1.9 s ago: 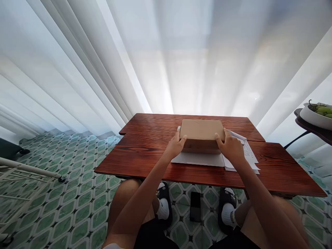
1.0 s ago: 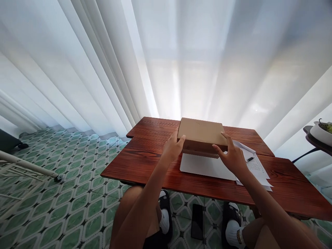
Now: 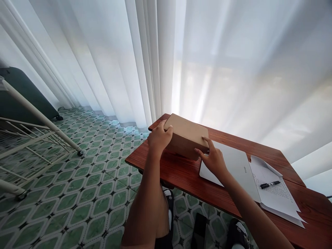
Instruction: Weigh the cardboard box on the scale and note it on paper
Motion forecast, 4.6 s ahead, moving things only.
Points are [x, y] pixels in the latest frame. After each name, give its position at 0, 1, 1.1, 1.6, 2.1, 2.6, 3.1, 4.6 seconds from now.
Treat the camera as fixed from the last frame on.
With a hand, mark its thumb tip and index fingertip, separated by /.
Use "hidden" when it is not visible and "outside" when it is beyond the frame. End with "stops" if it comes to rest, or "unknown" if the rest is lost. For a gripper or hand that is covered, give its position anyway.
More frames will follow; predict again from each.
left hand: [169, 126]/[167, 121] [170, 129]/[167, 125] [171, 130]/[167, 126] [169, 133]/[165, 132] [167, 136]/[164, 135] [166, 136]/[163, 136] [167, 136]/[167, 128] [243, 195]/[254, 188]
right hand: [196, 149]/[201, 138] [195, 152]/[199, 142] [195, 152]/[199, 142] [193, 155]/[198, 144] [191, 156]/[196, 144] [191, 155]/[195, 144] [192, 156]/[195, 143] [240, 193]/[243, 200]

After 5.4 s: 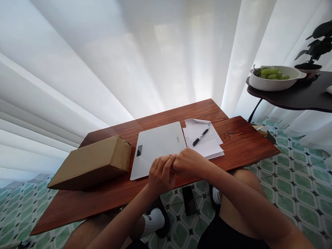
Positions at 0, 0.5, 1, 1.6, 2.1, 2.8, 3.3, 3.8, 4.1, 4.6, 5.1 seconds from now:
black pen: [201, 137] [201, 137] [200, 137] [205, 139] [208, 131] [227, 132] [223, 132] [227, 133] [223, 130] [220, 131] [219, 131]
left hand: [170, 168]/[176, 154] [218, 175]/[228, 176] [220, 170]/[231, 165] [221, 169]/[228, 163] [221, 170]/[227, 165] [222, 170]/[226, 166] [224, 169]/[224, 165] [224, 169]/[224, 166] [224, 170]/[223, 166] stops
right hand: [175, 166]/[179, 169] [204, 132]/[207, 137] [208, 134]/[205, 130] [205, 132]/[205, 133] [210, 129]/[206, 126] [215, 125]/[213, 131] [205, 135]/[213, 139] [208, 129]/[215, 133] [208, 130]/[214, 137] [206, 134]/[212, 139] [205, 133]/[212, 139]

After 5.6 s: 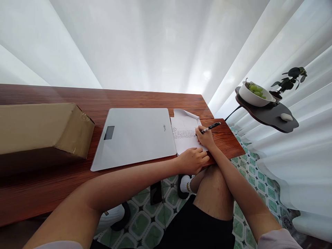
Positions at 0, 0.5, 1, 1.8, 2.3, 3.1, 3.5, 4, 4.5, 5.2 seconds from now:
black pen: [209, 128] [208, 128] [209, 128] [207, 127] [201, 136] [191, 135] [191, 139] stops
left hand: [205, 165]/[202, 162] [206, 165]/[202, 162] [205, 165]/[202, 162] [204, 165]/[202, 162] [205, 164]/[202, 162] [203, 164]/[202, 163] [204, 169]/[209, 169] [189, 172]/[192, 171] [142, 171]/[143, 171] [45, 164]/[66, 158]
right hand: [195, 128]/[199, 135] [195, 129]/[200, 135] [196, 129]/[200, 135] [196, 129]/[200, 135] [196, 127]/[196, 127] [197, 128]/[193, 127] [194, 124]/[194, 127] [191, 128]/[192, 133] [190, 130]/[192, 136] [189, 131]/[188, 136]

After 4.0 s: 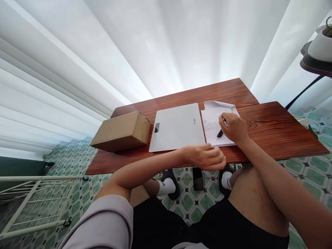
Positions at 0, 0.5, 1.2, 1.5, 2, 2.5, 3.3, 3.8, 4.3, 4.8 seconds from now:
brown cardboard box: [122, 131] [122, 131] [122, 131] [122, 131] [122, 131] [124, 132] [125, 132] [122, 131] [122, 125] [137, 121]
left hand: [216, 162]/[221, 162] [174, 154]/[174, 155] [129, 144]/[135, 141] [110, 140]/[112, 132] [92, 140]/[83, 129] [99, 137]/[95, 128] [99, 140]/[99, 129] [93, 140]/[92, 130] [88, 142]/[81, 135] [99, 145]/[90, 136]
right hand: [220, 118]/[222, 124] [219, 120]/[222, 127] [218, 121]/[219, 126] [203, 124]/[203, 125] [140, 134]/[141, 122] [129, 143]/[131, 126] [133, 142]/[133, 127] [133, 142]/[133, 127] [138, 138]/[142, 121] [157, 136]/[160, 117]

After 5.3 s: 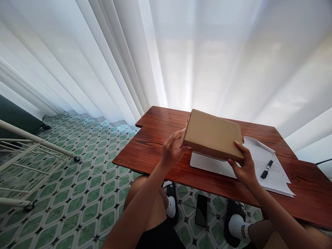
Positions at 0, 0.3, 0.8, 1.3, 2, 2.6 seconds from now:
brown cardboard box: [213, 136] [217, 135] [228, 129] [236, 137] [233, 142] [232, 143]
left hand: [191, 147]/[185, 131] [193, 148]/[191, 133] [200, 138]/[201, 123] [208, 144]/[208, 129] [204, 147]/[206, 137] [204, 149]/[207, 139]
right hand: [228, 160]/[236, 144] [231, 160]/[239, 145] [247, 151]/[253, 135] [256, 154]/[260, 141] [254, 158]/[257, 145] [253, 160]/[257, 147]

